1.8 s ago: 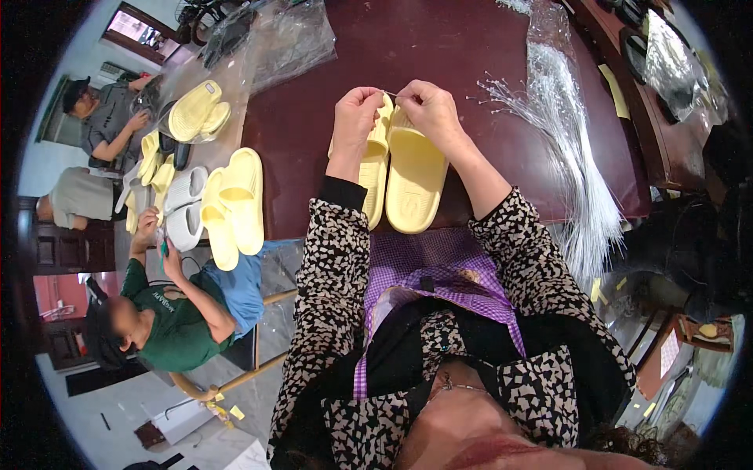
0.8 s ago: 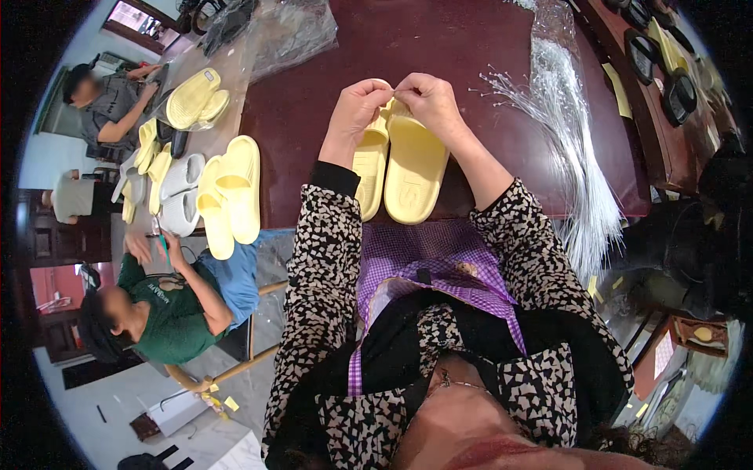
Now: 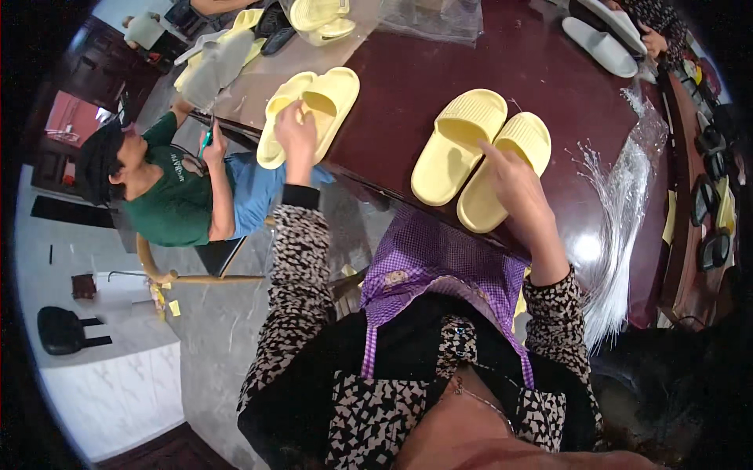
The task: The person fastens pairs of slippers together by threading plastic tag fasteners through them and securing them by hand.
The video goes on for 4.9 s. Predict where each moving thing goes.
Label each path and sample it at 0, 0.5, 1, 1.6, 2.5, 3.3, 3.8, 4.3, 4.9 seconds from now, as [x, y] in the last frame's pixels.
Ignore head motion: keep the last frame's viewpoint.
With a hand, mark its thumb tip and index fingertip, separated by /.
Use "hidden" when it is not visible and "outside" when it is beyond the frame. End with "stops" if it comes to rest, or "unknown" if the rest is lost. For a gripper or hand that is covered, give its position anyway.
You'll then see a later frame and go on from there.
pair of yellow slippers: [481, 159] [510, 157] [690, 195] [715, 240] stops
pair of yellow slippers: [308, 114] [362, 109] [444, 123] [476, 140] stops
clear plastic tag fastener: hidden hidden hidden hidden [535, 109] [448, 115] [485, 157] [532, 161] [478, 216]
left hand: [309, 110]/[302, 99] [353, 92]/[349, 84] [437, 108]/[432, 93] [467, 136]/[461, 116] [481, 65]/[482, 68] [411, 86]/[413, 92] [454, 131]/[454, 116] [462, 186]/[465, 183] [462, 227]/[462, 223]
right hand: [494, 169]/[489, 150] [512, 149]/[517, 143] [715, 180]/[711, 174] [590, 160]/[592, 157] [605, 199]/[607, 198] [499, 188]/[487, 183] [509, 181]/[508, 173] [509, 196]/[508, 187] [497, 215]/[493, 209]

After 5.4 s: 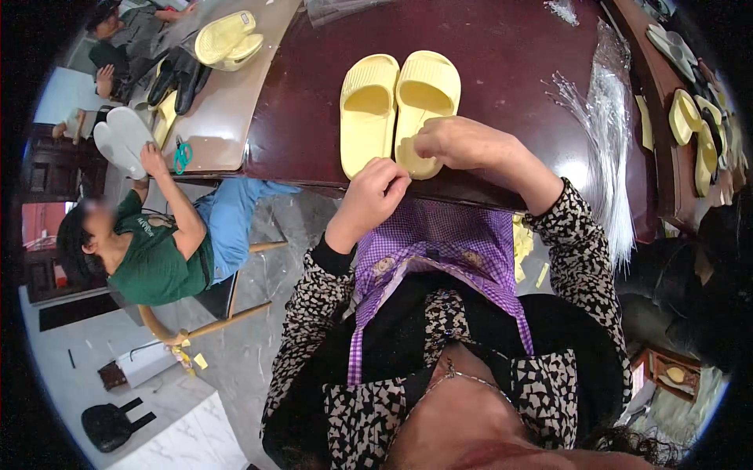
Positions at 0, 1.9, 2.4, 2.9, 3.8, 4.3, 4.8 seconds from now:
pair of yellow slippers: [398, 115] [399, 113] [396, 119] [385, 115] [411, 134] [420, 132] [417, 134]
clear plastic tag fastener: [408, 159] [432, 52] [358, 65] [355, 40] [408, 53] [420, 58] [416, 61]
left hand: [404, 178]/[401, 176] [385, 105]/[385, 103] [386, 107]/[388, 102] [382, 107]/[384, 101] [401, 58]/[404, 60] [411, 55]/[414, 59] unknown
right hand: [435, 153]/[431, 152] [440, 50]/[446, 52] [363, 62]/[364, 61] [360, 47]/[361, 50] [421, 60]/[416, 59] [428, 64]/[424, 63] [426, 66]/[421, 64]

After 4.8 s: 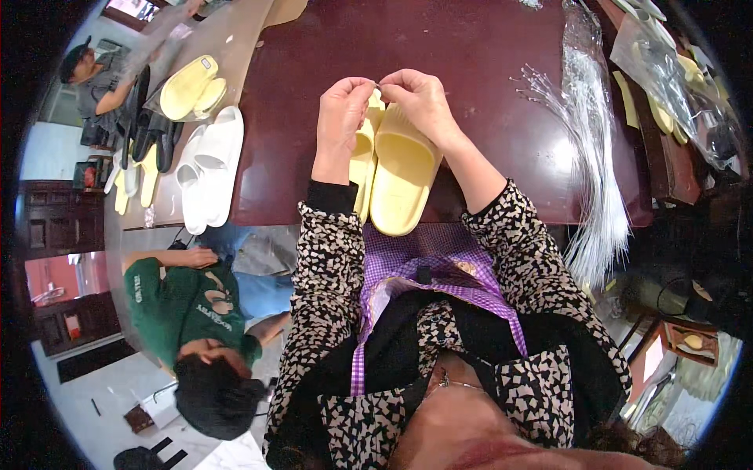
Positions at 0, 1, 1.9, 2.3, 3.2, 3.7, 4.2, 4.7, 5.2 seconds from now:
pair of yellow slippers: [388, 164] [386, 165] [425, 127] [477, 101] [715, 158] [715, 158] hidden hidden hidden
clear plastic tag fastener: hidden hidden hidden hidden hidden hidden [523, 120] [439, 84] [394, 133]
right hand: [388, 89]/[384, 87] [396, 82]/[394, 70] [419, 120]/[419, 110] [476, 80]/[473, 77] [548, 97]/[553, 92] [549, 103]/[553, 101] [528, 127]/[528, 126] [580, 137]/[581, 133] [444, 142]/[431, 120]

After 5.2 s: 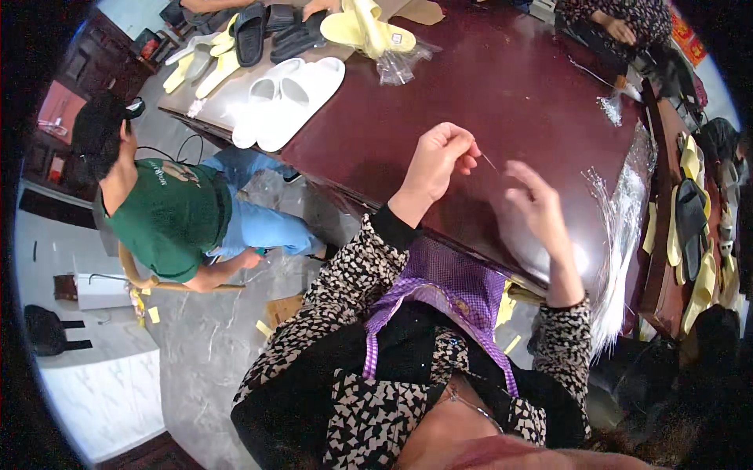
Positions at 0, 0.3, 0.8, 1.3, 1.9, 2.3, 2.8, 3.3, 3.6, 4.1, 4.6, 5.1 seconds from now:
pair of white slippers: [286, 102] [286, 102] [310, 97] [439, 170] [497, 187] [497, 187] [497, 187] [497, 187] [497, 187] [496, 188] stops
clear plastic tag fastener: [489, 161] [480, 151] [552, 170] [578, 183] [545, 201] [519, 223] [468, 251] [465, 246] [496, 194] [569, 170] [539, 128] [510, 120]
left hand: [464, 133]/[467, 139] [379, 105]/[379, 103] [304, 85]/[302, 76] [439, 154]/[442, 136] [532, 203]/[546, 197] [493, 222]/[500, 220] [449, 237]/[454, 235] [448, 221]/[451, 219] [475, 188]/[477, 186] [492, 171]/[491, 171] stops
right hand: [519, 190]/[518, 168] [497, 191]/[492, 191] [548, 220]/[542, 219] [575, 204]/[571, 197] [544, 224]/[549, 209] [541, 238]/[541, 229] [494, 274]/[493, 264] [479, 270]/[479, 261] [509, 217]/[510, 211] [569, 171]/[570, 173] [541, 129]/[541, 127] [509, 123]/[506, 122]

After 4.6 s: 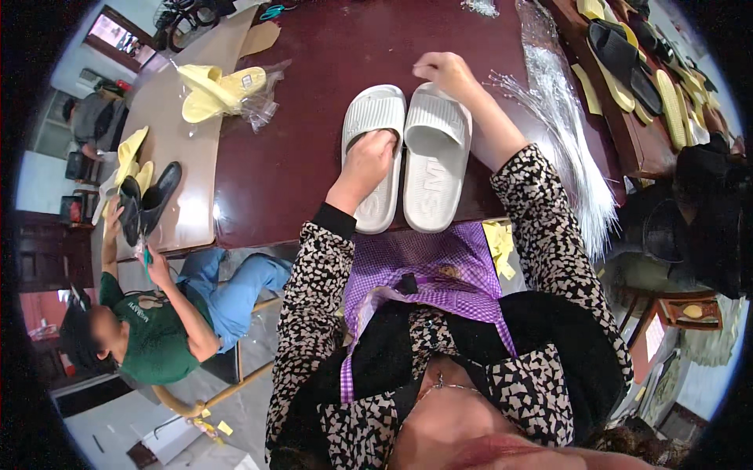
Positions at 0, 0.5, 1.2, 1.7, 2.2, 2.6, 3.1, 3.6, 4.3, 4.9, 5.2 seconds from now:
pair of white slippers: [405, 159] [407, 158] [405, 162] [413, 163] [412, 164] [413, 166] [415, 160] [412, 148] [663, 79] hidden hidden
clear plastic tag fastener: [414, 70] [383, 82] [413, 76] [412, 74] [410, 78] [413, 81] [426, 69] hidden hidden hidden hidden
left hand: [391, 142]/[392, 141] [393, 140]/[395, 137] [417, 82]/[416, 82] [406, 75]/[406, 77] unknown
right hand: [418, 69]/[419, 67] [388, 84]/[385, 85] [417, 70]/[413, 67] [417, 81]/[415, 80] [417, 84]/[413, 83] [418, 85]/[414, 84] [439, 79]/[437, 73] [412, 150]/[409, 135] unknown

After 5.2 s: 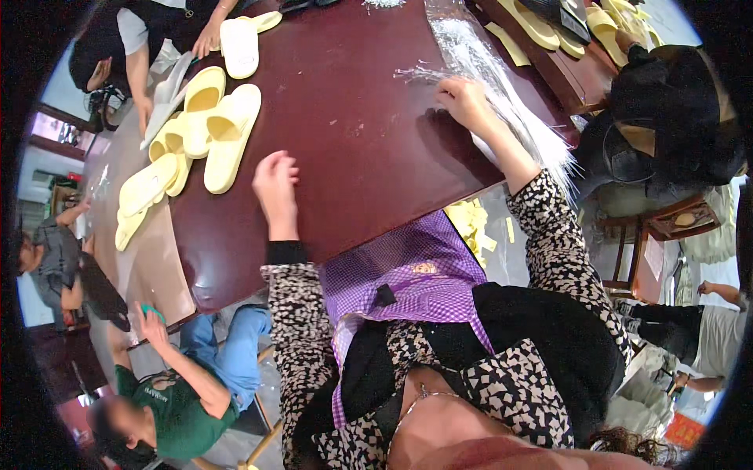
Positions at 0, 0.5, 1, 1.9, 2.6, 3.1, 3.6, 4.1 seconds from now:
pair of yellow slippers: [220, 126] [220, 126] [220, 126] [229, 122] [328, 105] [338, 100] [331, 96] [382, 65]
clear plastic tag fastener: hidden [413, 116] [355, 121] [340, 92] [370, 58] hidden hidden hidden
left hand: [284, 157]/[283, 152] [409, 115]/[411, 118] [299, 125]/[303, 124] [231, 147]/[221, 139] [342, 105]/[332, 104] [293, 141]/[289, 135] [297, 143]/[293, 130] [294, 148]/[293, 137]
right hand: [439, 97]/[441, 94] [428, 129]/[425, 127] [468, 94]/[470, 91] [333, 128]/[328, 127] [377, 79]/[374, 81] [324, 96]/[339, 98] [320, 95]/[338, 91] [376, 53]/[386, 55]

